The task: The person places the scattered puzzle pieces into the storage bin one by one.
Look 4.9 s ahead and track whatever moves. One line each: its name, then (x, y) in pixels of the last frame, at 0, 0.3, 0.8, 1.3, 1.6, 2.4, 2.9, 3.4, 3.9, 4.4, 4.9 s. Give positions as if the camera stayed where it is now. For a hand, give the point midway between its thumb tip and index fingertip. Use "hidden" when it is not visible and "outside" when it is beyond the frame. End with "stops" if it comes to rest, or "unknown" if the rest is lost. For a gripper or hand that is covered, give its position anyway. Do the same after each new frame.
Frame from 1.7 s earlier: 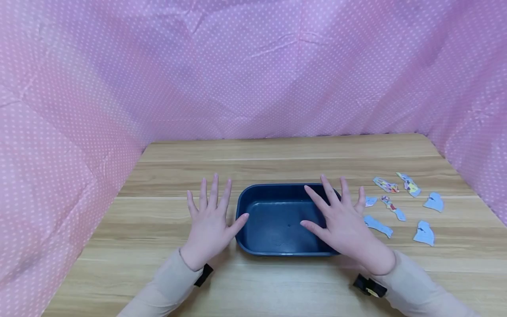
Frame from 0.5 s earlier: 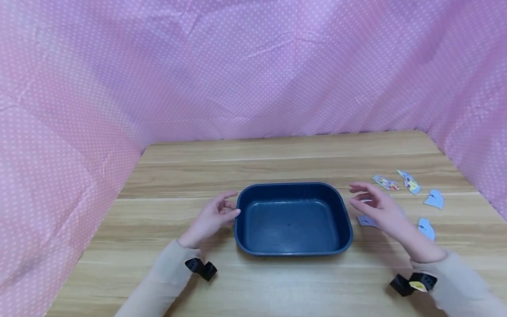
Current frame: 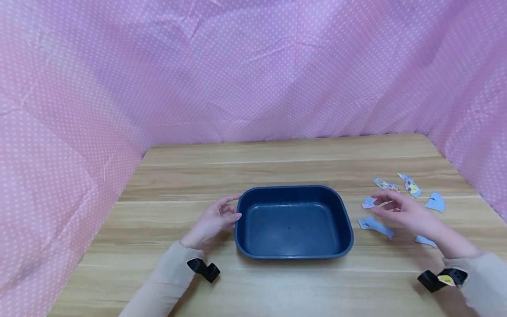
long pale blue puzzle piece: (375, 227) (375, 227) (375, 227) (375, 227) (375, 227) (370, 223) (370, 224) (369, 223) (354, 196) (311, 178) (282, 178)
right hand: (375, 206) (375, 216) (373, 224) (370, 223) (369, 222) (369, 225) (369, 225) (367, 218) (352, 188) (311, 169) (280, 168)

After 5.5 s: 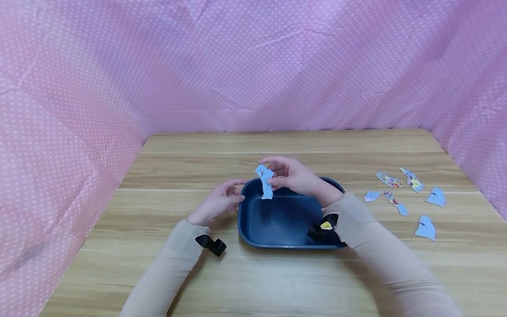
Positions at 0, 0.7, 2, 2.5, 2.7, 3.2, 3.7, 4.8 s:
long pale blue puzzle piece: (265, 180) (261, 203) (259, 208) stops
right hand: (261, 173) (255, 198) (258, 204) (257, 205) (258, 206) (257, 199) (258, 187) (310, 172)

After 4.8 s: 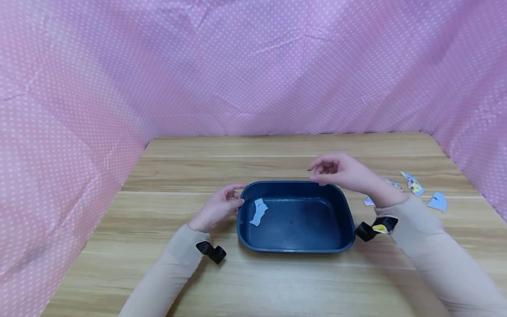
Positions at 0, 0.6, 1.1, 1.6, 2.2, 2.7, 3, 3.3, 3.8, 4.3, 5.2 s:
wide pale blue puzzle piece: (428, 233) (428, 233) (428, 233) (428, 233) (428, 233) (428, 233) (428, 233) (428, 233) (427, 232) (424, 233) (416, 221)
right hand: (310, 176) (351, 191) (374, 201) (402, 205) (427, 213) (427, 220) (426, 224) (421, 231) (418, 232) (416, 233) (418, 216)

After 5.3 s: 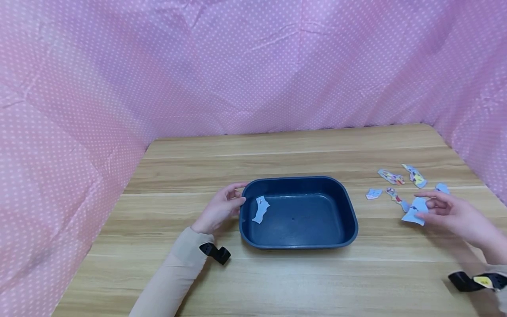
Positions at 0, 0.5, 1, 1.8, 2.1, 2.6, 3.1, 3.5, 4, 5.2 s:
wide pale blue puzzle piece: (416, 211) (401, 208) (378, 197) (355, 186) (346, 180) (327, 171) (312, 165) (298, 164) (279, 170) (275, 201)
right hand: (419, 207) (404, 204) (380, 192) (355, 179) (345, 173) (326, 164) (310, 159) (296, 157) (275, 163) (267, 197)

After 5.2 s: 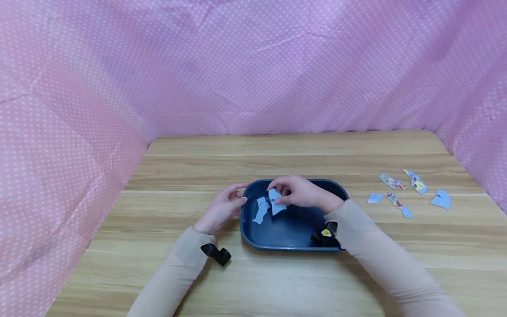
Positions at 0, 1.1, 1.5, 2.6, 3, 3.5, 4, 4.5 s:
right hand: (269, 197) (273, 206) (274, 206) (278, 205) (277, 202) (274, 186) (285, 170) (322, 158)

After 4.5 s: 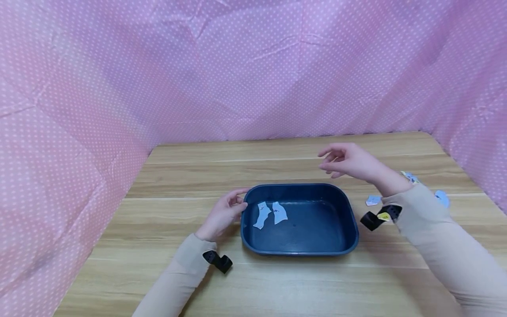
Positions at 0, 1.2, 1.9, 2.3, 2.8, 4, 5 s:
right hand: (319, 162) (384, 182) (396, 195) (398, 201) (396, 203) stops

